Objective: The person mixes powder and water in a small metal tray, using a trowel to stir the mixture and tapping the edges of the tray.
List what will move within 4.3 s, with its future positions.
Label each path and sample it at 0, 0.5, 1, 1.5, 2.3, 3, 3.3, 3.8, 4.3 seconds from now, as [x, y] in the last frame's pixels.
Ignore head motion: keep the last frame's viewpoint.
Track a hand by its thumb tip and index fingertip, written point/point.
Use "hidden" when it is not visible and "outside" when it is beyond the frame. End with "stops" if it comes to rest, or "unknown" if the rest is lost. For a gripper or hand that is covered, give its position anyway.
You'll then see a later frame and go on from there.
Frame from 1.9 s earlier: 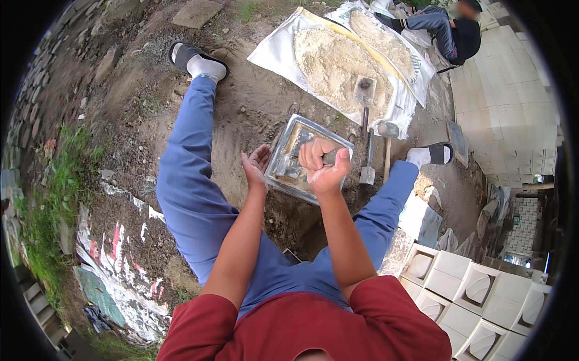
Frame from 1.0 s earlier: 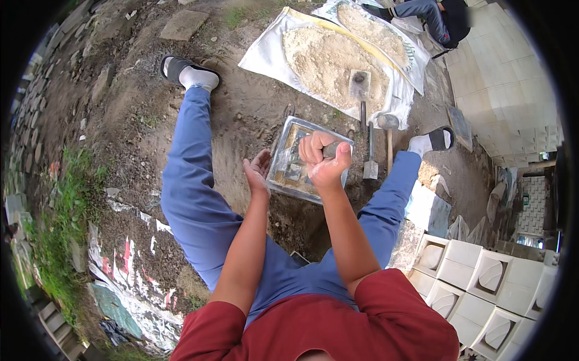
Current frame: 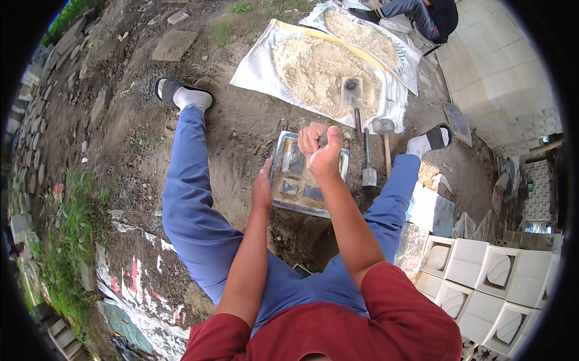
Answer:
metal tamping tool with a block head: [318, 146] [324, 134] [323, 123] [373, 172] [416, 208] [367, 207] [362, 204] [353, 201] [356, 196]
left hand: [261, 168]/[271, 160] [262, 170]/[265, 169] [261, 171]/[263, 170] [295, 169]/[285, 145] [327, 186]/[330, 165] [320, 217]/[315, 195] [328, 219]/[319, 200] [293, 196]/[272, 183] [291, 183]/[276, 172]
right hand: [340, 123]/[320, 149] [343, 112]/[321, 137] [338, 97]/[318, 126] [429, 165]/[392, 177] [450, 215]/[418, 216] [383, 189]/[364, 201] [377, 187]/[360, 197] [381, 179]/[368, 188] [376, 170]/[363, 178]

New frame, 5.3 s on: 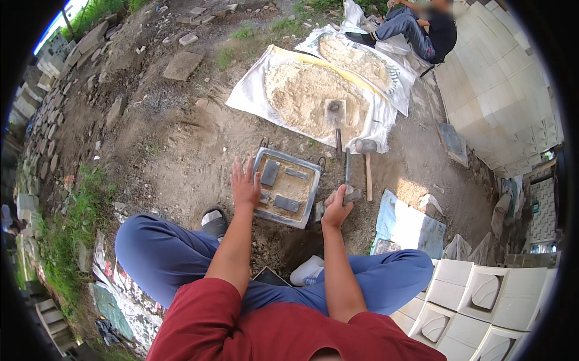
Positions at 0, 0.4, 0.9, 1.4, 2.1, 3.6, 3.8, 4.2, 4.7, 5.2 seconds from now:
metal tamping tool with a block head: [337, 202] [303, 143] [285, 127] [284, 132] [287, 140] [322, 159] [318, 159] [312, 155] [300, 145] [298, 146]
left hand: [258, 172]/[251, 161] [254, 171]/[251, 187] [253, 174]/[254, 188] [253, 174]/[254, 187] [254, 174]/[255, 188] [267, 175]/[251, 188] stops
right hand: [345, 185]/[335, 199] [303, 128]/[313, 147] [277, 114]/[291, 130] [274, 120]/[284, 136] [277, 130]/[286, 144] [310, 155]/[315, 166] [308, 156]/[315, 168] [297, 148]/[307, 160] [284, 138]/[296, 153] [286, 136]/[294, 151]

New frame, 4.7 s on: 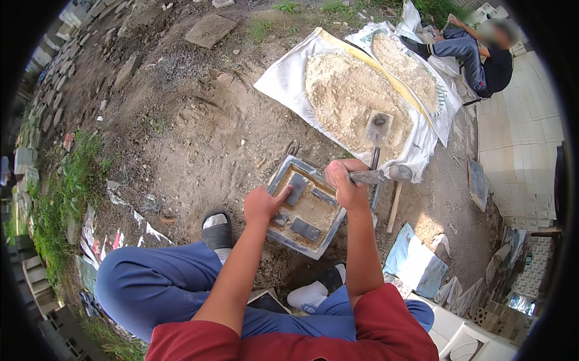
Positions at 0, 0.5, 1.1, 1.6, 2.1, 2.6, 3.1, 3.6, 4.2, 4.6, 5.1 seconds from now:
metal tamping tool with a block head: [346, 177] [341, 175] [353, 180] [339, 177] [391, 201] [366, 214] [401, 195] [353, 185] [359, 185] [353, 185] [331, 176]
left hand: [291, 189]/[269, 196] [291, 189]/[268, 197] [291, 187]/[268, 196] [291, 187]/[269, 194] [304, 216]/[307, 181] [316, 218]/[312, 184] [283, 189]/[265, 172] [282, 184]/[266, 190] [285, 184]/[270, 192] stops
right hand: [329, 163]/[337, 184] [330, 160]/[334, 179] [364, 152]/[357, 178] [341, 153]/[332, 177] [404, 172]/[396, 191] [366, 190]/[358, 201] [413, 177]/[396, 196] [345, 168]/[350, 189] [410, 171]/[379, 189] [396, 172]/[369, 191] [372, 159]/[351, 179]

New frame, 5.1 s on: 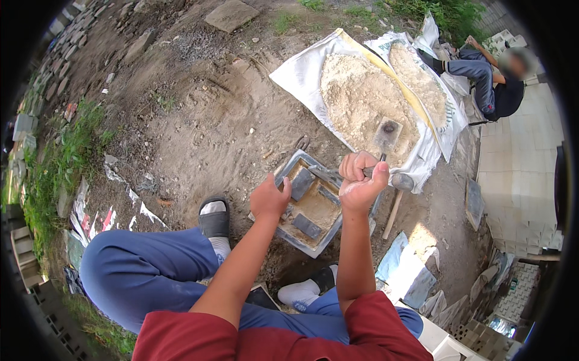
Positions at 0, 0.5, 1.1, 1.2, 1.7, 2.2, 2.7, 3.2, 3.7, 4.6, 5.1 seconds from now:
metal tamping tool with a block head: [346, 174] [330, 154] [346, 163] [343, 162] [363, 179] [371, 187] [365, 189] [365, 185] [367, 188] [366, 180] [363, 185]
right hand: [389, 163]/[364, 180] [355, 126]/[340, 154] [375, 137]/[355, 163] [375, 137]/[355, 164] [401, 164]/[375, 184] [409, 176]/[383, 193] [407, 176]/[381, 195] [412, 169]/[386, 191] [415, 172]/[388, 191] [401, 161]/[376, 183] [401, 167]/[377, 188]

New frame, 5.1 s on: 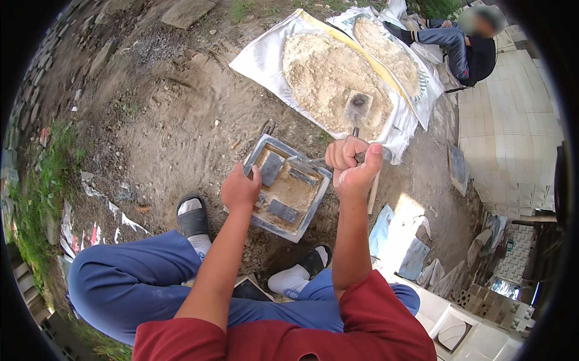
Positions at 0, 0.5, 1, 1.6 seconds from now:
metal tamping tool with a block head: [327, 161] [339, 167] [340, 163] [326, 159]
right hand: [365, 137]/[344, 163] [381, 152]/[358, 172] [383, 144]/[358, 168] [352, 136]/[335, 162]

